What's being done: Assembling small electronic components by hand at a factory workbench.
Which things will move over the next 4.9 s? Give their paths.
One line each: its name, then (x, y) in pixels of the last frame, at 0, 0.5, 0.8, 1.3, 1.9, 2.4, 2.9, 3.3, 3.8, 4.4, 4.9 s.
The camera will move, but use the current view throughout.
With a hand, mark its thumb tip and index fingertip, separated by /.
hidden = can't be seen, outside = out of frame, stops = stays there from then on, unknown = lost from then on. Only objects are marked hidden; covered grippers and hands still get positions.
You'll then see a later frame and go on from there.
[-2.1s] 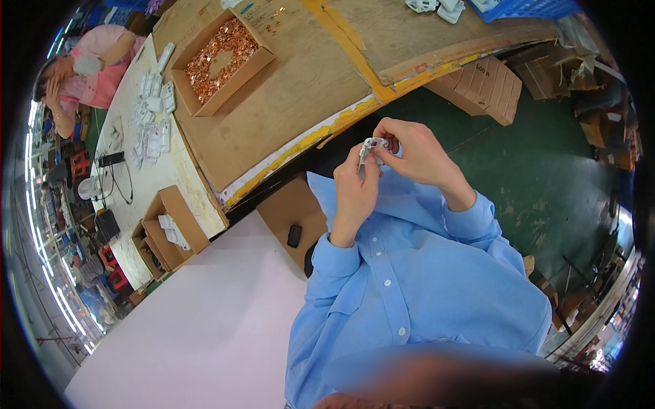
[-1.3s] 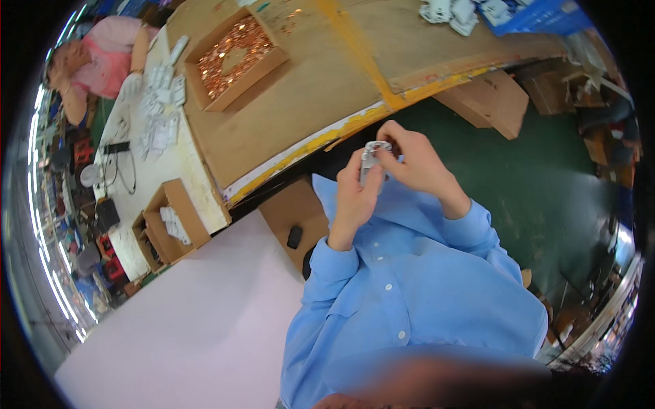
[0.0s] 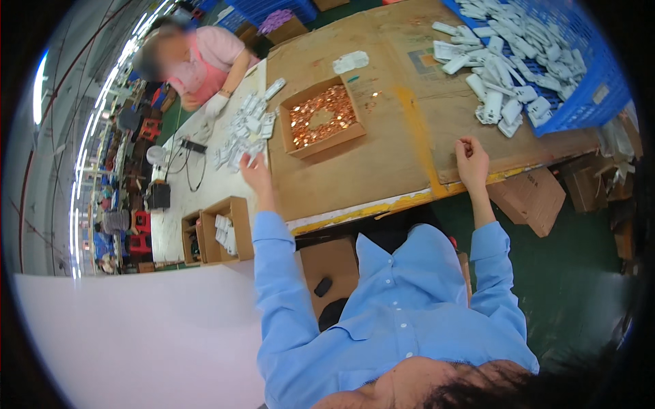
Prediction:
white plastic housing: (492, 106) (492, 106) (492, 106) hidden hidden hidden hidden (498, 107) (367, 163) (362, 161) (362, 161)
left hand: (260, 152)/(246, 152) (467, 257)/(480, 250) (451, 339)/(461, 336) (395, 358)/(397, 357) (394, 306)/(393, 303) (381, 202)/(392, 198) (372, 177)/(372, 170) (369, 172)/(365, 163) (365, 172)/(356, 153) (359, 168)/(357, 158) (360, 168)/(358, 160)
right hand: (458, 142)/(461, 141) (462, 137)/(465, 134) (479, 123)/(493, 112) (475, 113)/(490, 98) (475, 115)/(489, 100) (473, 113)/(490, 99) (483, 113)/(496, 100) (490, 112)/(495, 98) (391, 167)/(380, 164) (330, 112)/(323, 109) (324, 114)/(324, 112)

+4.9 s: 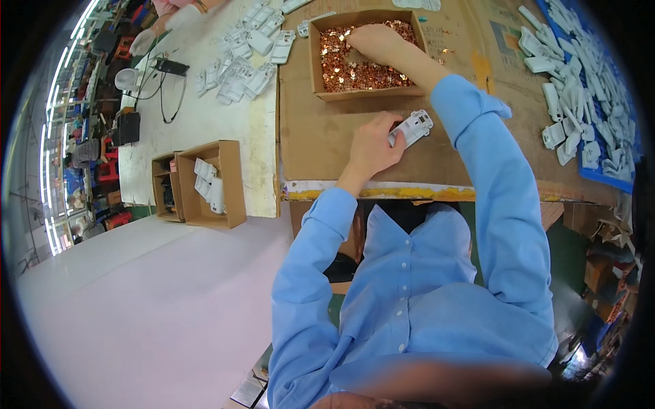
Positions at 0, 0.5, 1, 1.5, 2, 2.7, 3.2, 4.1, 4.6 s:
white plastic housing: (411, 129) (408, 125) (404, 115) (425, 137) (460, 183) (464, 191) (459, 194) (455, 195) (454, 189)
left hand: (400, 132)/(399, 121) (398, 128)/(398, 116) (389, 114)/(393, 102) (432, 155)/(430, 123) (461, 193)/(467, 171) (459, 196)/(467, 185) (457, 192)/(463, 188) (455, 195)/(461, 189) (452, 192)/(457, 184)
right hand: (361, 48)/(360, 46) (384, 62)/(388, 55) (463, 118)/(463, 116) (473, 124)/(473, 121) (467, 189)/(469, 185) (469, 192)/(481, 183) (468, 192)/(476, 187) (464, 195)/(474, 188) (460, 191)/(471, 185)

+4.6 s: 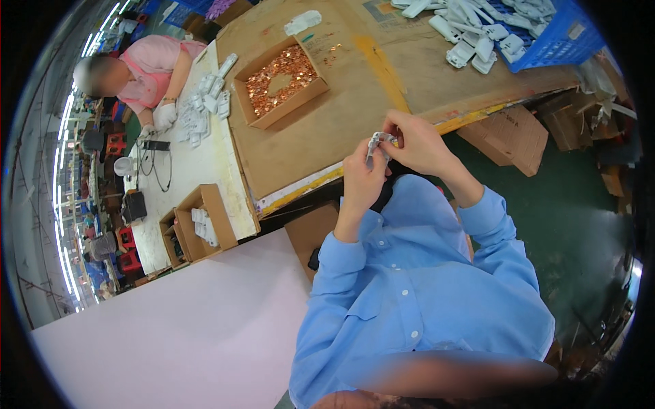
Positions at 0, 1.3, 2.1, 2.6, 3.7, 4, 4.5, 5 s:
white plastic housing: (461, 54) (461, 54) (454, 54) (421, 68) (349, 89) (327, 119) (293, 149) (295, 136)
left hand: (380, 148)/(385, 142) (253, 127)/(242, 124) (256, 130)/(244, 130) (325, 116)/(321, 110) (340, 78)/(339, 74) (301, 110)/(310, 105) (284, 139)/(285, 132) (291, 131)/(293, 128)
right hand: (384, 143)/(391, 134) (381, 98)/(392, 105) (444, 67)/(449, 68) (427, 85)/(419, 73) (417, 73)/(423, 66) (433, 75)/(436, 73) (437, 71)/(440, 66) (386, 61)/(384, 53)

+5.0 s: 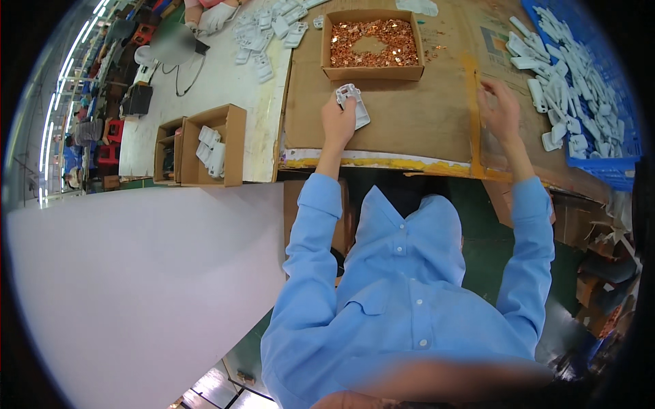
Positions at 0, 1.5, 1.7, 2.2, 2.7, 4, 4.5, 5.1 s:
white plastic housing: (353, 104) (359, 108) (357, 108) (355, 106) (410, 114) (411, 111) (418, 115) (423, 116)
left hand: (349, 97)/(351, 95) (361, 102)/(354, 102) (356, 101)/(350, 100) (352, 96)/(347, 93) (407, 105)/(404, 101) (411, 108)/(410, 102) (414, 113)/(413, 103) (416, 112)/(416, 110)
right hand: (480, 89)/(482, 81) (375, 46)/(376, 44) (367, 43)/(369, 40) (466, 99)/(466, 99) (465, 104)/(465, 103) (426, 111)/(426, 107) (421, 115)/(422, 111) (422, 113)/(435, 103)

